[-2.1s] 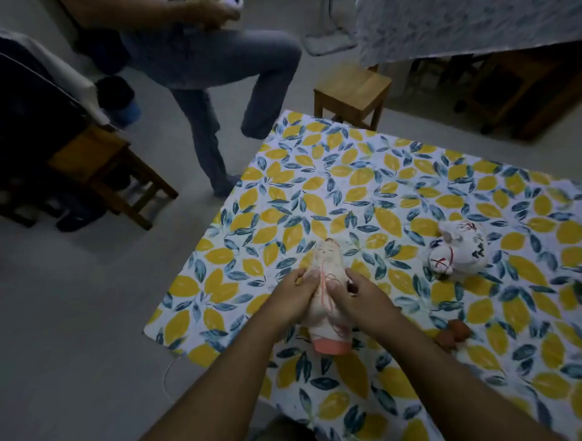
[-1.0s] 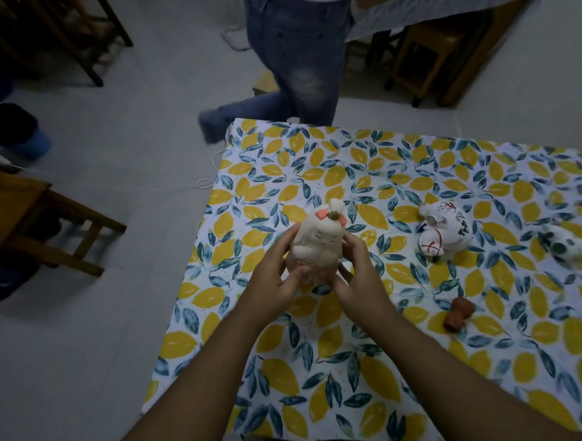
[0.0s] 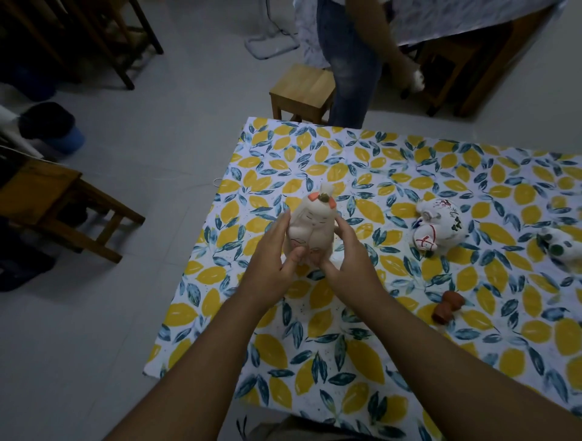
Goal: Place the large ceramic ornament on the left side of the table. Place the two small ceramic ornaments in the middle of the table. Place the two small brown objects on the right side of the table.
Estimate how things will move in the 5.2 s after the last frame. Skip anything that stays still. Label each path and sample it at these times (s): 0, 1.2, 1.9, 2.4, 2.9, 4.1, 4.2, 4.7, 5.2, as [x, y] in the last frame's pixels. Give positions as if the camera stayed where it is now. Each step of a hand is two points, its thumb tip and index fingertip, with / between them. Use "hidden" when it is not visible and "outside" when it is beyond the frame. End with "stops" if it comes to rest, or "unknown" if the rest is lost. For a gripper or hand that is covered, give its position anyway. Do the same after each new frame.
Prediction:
round white ceramic animal with painted markings: [438, 227] [443, 221] [449, 228] [391, 238] [392, 242] [387, 251] stops
tiny white ceramic animal: [560, 245] [566, 238] [519, 246] [451, 252] [451, 261] stops
small brown gourd-shaped object: [447, 307] [447, 307] [447, 307] [447, 307] [447, 307] [466, 307] [474, 314] [515, 306] [504, 270]
small brown gourd-shaped object: hidden hidden outside outside outside outside outside outside [542, 278]
left hand: [303, 245]/[287, 212] [453, 220]/[423, 205] [465, 242]/[436, 204] [403, 251]/[384, 222] [402, 256]/[384, 226] [482, 321]/[465, 297] [488, 329]/[476, 308] [529, 318]/[516, 292] [501, 281]/[504, 258]
right hand: [316, 250]/[331, 216] [572, 242]/[580, 233] [507, 254]/[512, 231] [439, 260]/[447, 234] [441, 271]/[448, 243] outside outside [581, 334]/outside [545, 289]/[541, 266]

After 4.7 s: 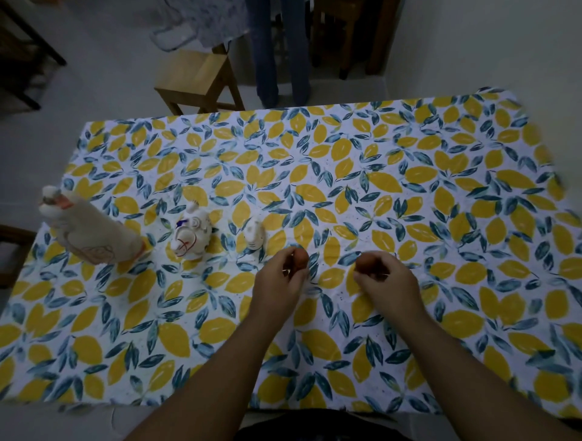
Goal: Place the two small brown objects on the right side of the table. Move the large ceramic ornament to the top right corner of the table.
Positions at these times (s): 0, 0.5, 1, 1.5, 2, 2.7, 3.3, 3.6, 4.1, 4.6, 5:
large ceramic doll figurine: [91, 231] [91, 231] [91, 231] [91, 231] [91, 231] [97, 226] [78, 158] [273, 128] [506, 111] [540, 109] [533, 110]
small brown gourd-shaped object: [297, 260] [301, 228] stops
small brown gourd-shaped object: [368, 264] [340, 228] [344, 231] [338, 231] stops
left hand: [305, 269]/[298, 247] [297, 239]/[299, 217] [295, 242]/[300, 220] [292, 233]/[284, 208] [124, 259]/[95, 234] [67, 248]/[58, 221] outside [190, 114]/[208, 73] [498, 77]/[515, 65] [536, 79]/[548, 74] [528, 79]/[539, 74]
right hand: [355, 273]/[360, 257] [339, 238]/[335, 217] [340, 241]/[336, 223] [318, 231]/[327, 203] [161, 247]/[174, 209] [66, 243]/[77, 210] [35, 192]/[55, 126] [227, 167]/[283, 108] [503, 104]/[553, 87] [538, 102]/[574, 96] [525, 110]/[558, 104]

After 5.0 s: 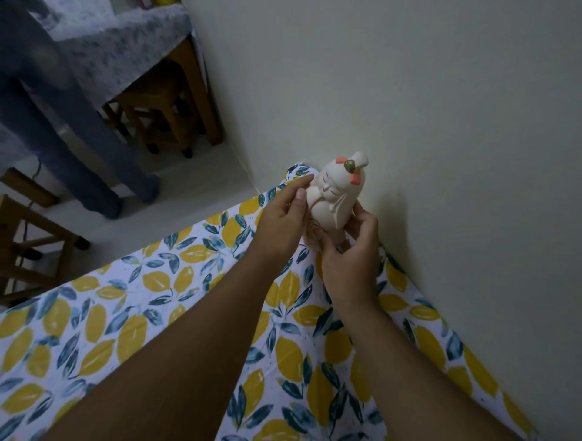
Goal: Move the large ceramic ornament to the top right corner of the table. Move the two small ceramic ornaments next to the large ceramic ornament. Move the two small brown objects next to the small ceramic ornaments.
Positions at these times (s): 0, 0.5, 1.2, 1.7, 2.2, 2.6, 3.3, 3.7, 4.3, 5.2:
round white ceramic animal with painted markings: hidden hidden hidden outside outside [263, 352] [343, 295] [341, 297] stops
tiny white ceramic animal: outside outside outside outside outside [329, 384] [373, 339] [371, 362] stops
left hand: [300, 192]/[311, 178] [205, 305]/[211, 276] outside outside outside [263, 389]/[250, 323] [340, 320]/[327, 279] [334, 321]/[327, 286] outside/[167, 424] outside
right hand: [316, 226]/[346, 206] [262, 309]/[280, 269] outside outside outside [308, 400]/[328, 349] [357, 349]/[373, 320] [358, 374]/[376, 346] outside/[246, 417] outside

